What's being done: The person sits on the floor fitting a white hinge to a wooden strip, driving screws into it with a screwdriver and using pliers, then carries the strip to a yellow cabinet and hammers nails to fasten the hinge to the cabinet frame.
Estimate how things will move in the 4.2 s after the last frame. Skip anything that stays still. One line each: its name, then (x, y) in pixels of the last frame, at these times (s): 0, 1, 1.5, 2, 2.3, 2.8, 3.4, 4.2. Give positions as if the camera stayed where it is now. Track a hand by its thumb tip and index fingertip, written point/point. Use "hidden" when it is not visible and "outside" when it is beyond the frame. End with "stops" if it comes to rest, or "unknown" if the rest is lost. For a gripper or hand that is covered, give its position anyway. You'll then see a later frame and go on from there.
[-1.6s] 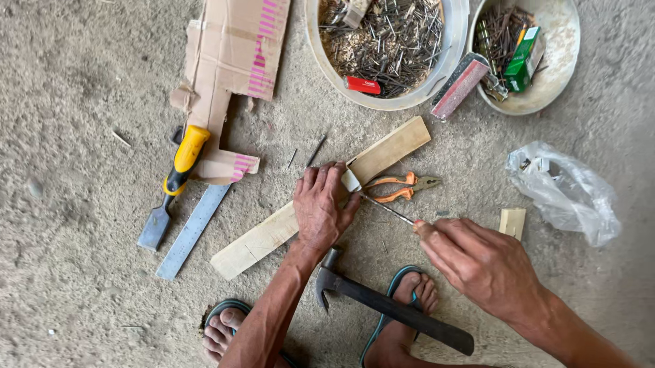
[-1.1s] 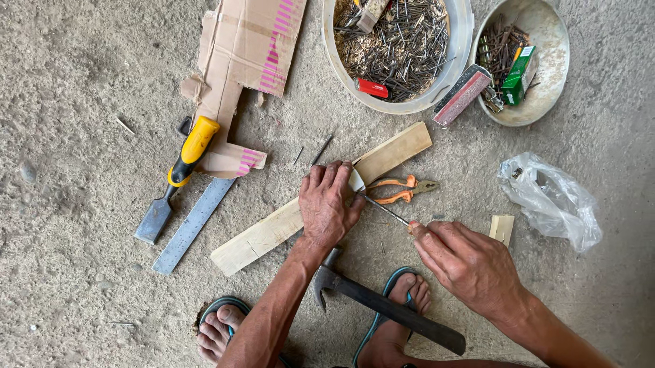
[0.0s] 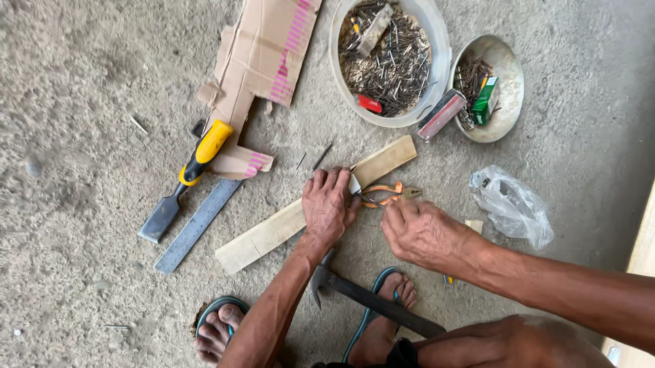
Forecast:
screwdriver with red-orange handle: (383, 205) (362, 214) (368, 214) (372, 218) (364, 217) (368, 216) (563, 223) (545, 263)
small wooden block with white hinge: (349, 187) (336, 193) (336, 194) (335, 196) (336, 195) (335, 195) (365, 235) (494, 284)
left hand: (364, 194)/(354, 158) (355, 201)/(341, 167) (353, 202)/(341, 167) (350, 202)/(337, 169) (351, 202)/(338, 168) (353, 196)/(338, 166) (387, 257)/(374, 201) (515, 305)/(483, 237)
right hand: (401, 231)/(395, 210) (378, 240)/(371, 214) (390, 233)/(384, 217) (373, 220)/(386, 221) (379, 232)/(371, 216) (370, 229)/(385, 226) (581, 249)/(548, 219) (532, 292)/(513, 251)

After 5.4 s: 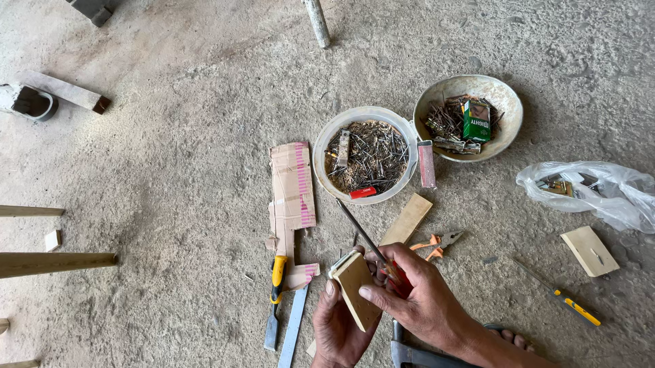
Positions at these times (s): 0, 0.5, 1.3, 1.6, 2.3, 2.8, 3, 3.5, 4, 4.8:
screwdriver with red-orange handle: (377, 254) (419, 269) (370, 258) (362, 260) (332, 257) (323, 264) (319, 265) (315, 257) (357, 238) (405, 268)
small wooden block with white hinge: (355, 288) (357, 266) (338, 258) (336, 257) (301, 259) (292, 264) (291, 267) (287, 270) (326, 281) (387, 292)
left hand: (330, 284)/(359, 255) (372, 269)/(350, 246) (351, 260)/(331, 241) (346, 260)/(327, 239) (308, 262)/(296, 244) (300, 265)/(286, 246) (299, 268)/(283, 247) (298, 273)/(279, 249) (294, 295)/(314, 258) (359, 288)/(373, 266)
right hand: (366, 290)/(372, 266) (430, 283)/(426, 262) (382, 271)/(377, 256) (383, 262)/(372, 261) (335, 266)/(344, 256) (327, 273)/(334, 265) (329, 261)/(323, 250) (315, 262)/(322, 255) (343, 275)/(342, 261) (389, 284)/(384, 276)

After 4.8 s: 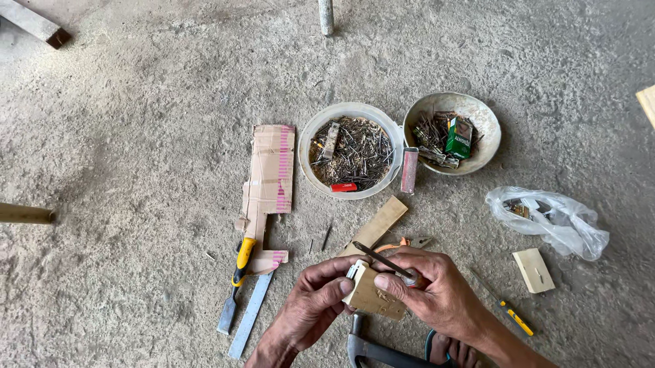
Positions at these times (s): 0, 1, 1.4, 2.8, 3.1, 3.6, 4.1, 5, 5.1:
screwdriver with red-orange handle: (397, 269) (416, 227) (414, 226) (410, 232) (400, 244) (399, 254) (426, 243) (410, 273) (406, 270)
small wooden block with white hinge: (375, 291) (368, 249) (359, 237) (364, 265) (353, 283) (352, 294) (330, 262) (351, 240) (352, 241)
left hand: (347, 284)/(362, 262) (339, 245)/(352, 231) (346, 250)/(343, 234) (353, 296)/(347, 249) (347, 310)/(370, 290) (337, 316)/(373, 290) (336, 281)/(320, 258) (359, 250)/(349, 223) (355, 248)/(347, 222)
right hand: (379, 283)/(373, 274) (382, 250)/(383, 248) (381, 243)/(378, 242) (386, 255)/(369, 242) (373, 269)/(368, 259) (368, 277)/(359, 255) (406, 257)/(400, 242) (406, 281)/(409, 281) (401, 279)/(403, 278)

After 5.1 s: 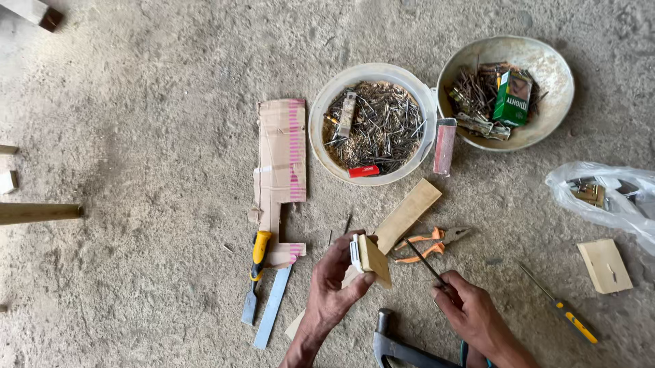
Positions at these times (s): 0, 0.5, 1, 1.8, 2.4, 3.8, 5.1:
screwdriver with red-orange handle: (441, 281) (429, 308) (458, 279) (464, 273) (480, 292) (527, 249) (523, 292)
small wooden block with white hinge: (370, 259) (391, 311) (364, 268) (360, 257) (358, 273) (399, 341) (383, 319)
long wooden strip: (363, 259) (363, 259) (363, 259) (363, 259) (363, 259) (363, 259) (380, 318)
left hand: (371, 278)/(363, 236) (387, 322)/(396, 278) (375, 278)/(360, 248) (331, 230)/(323, 234) (363, 288)/(346, 265) (391, 351)/(381, 317) (371, 338)/(360, 305)
right hand: (435, 293)/(437, 290) (407, 316)/(391, 279) (443, 298)/(438, 275) (466, 291)/(466, 269) (479, 309)/(481, 290) (508, 259)/(531, 241) (509, 299)/(519, 290)

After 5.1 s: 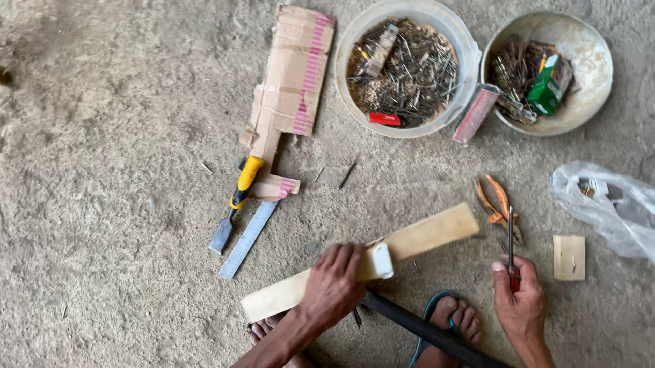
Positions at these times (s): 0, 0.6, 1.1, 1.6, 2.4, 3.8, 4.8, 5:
screwdriver with red-orange handle: (511, 261) (493, 269) (455, 300) (419, 328) (448, 246) (385, 209) (352, 202) (329, 195)
small wooden block with white hinge: (372, 264) (273, 243) (368, 218) (361, 218) (368, 209) (362, 215) (343, 212) (334, 205)
long wooden strip: (360, 264) (273, 232) (347, 219) stops
black-handled claw hammer: (422, 329) (422, 329) (419, 335) (431, 332) (398, 293) stops
left hand: (360, 278)/(357, 246) (289, 255)/(268, 229) (375, 233)/(365, 203) (370, 269)/(382, 258) (363, 198)/(366, 195) (349, 201)/(373, 184) (349, 223)/(329, 180) (324, 215)/(312, 178)
right hand: (497, 265)/(505, 259) (482, 273)/(488, 268) (416, 348)/(416, 315) (417, 342)/(400, 317) (457, 270)/(446, 238) (417, 219)/(402, 201) (380, 203)/(361, 179) (356, 200)/(349, 193)

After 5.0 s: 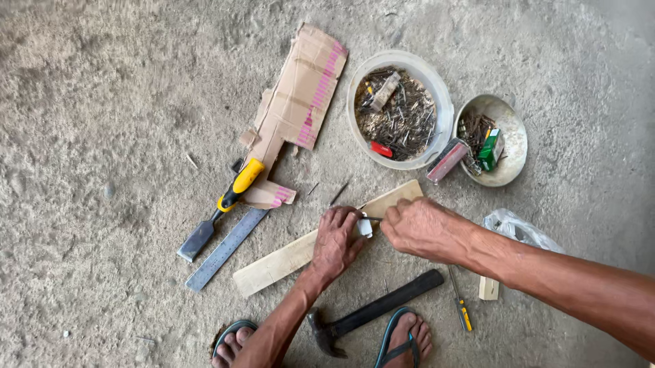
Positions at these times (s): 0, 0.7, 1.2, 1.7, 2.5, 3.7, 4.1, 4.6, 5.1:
screwdriver with red-orange handle: (381, 220) (355, 204) (363, 214) (501, 236) (487, 287) (399, 229) (389, 214) (377, 208) (368, 208)
small wooden block with white hinge: (360, 227) (335, 218) (336, 220) (370, 254) (386, 250) (360, 229) (356, 223) (342, 215) (338, 213)
left hand: (373, 237)/(371, 203) (337, 223)/(330, 184) (333, 229)/(328, 185) (365, 268)/(391, 230) (419, 277)/(418, 238) (386, 225)/(378, 203) (377, 223)/(367, 194) (355, 212)/(340, 182) (347, 209)/(332, 180)
right hand: (408, 228)/(401, 220) (346, 213)/(362, 185) (360, 207)/(384, 216) (501, 263)/(492, 237) (497, 313)/(497, 286) (415, 243)/(407, 231) (395, 216)/(408, 208) (386, 213)/(398, 212) (379, 221)/(380, 204)

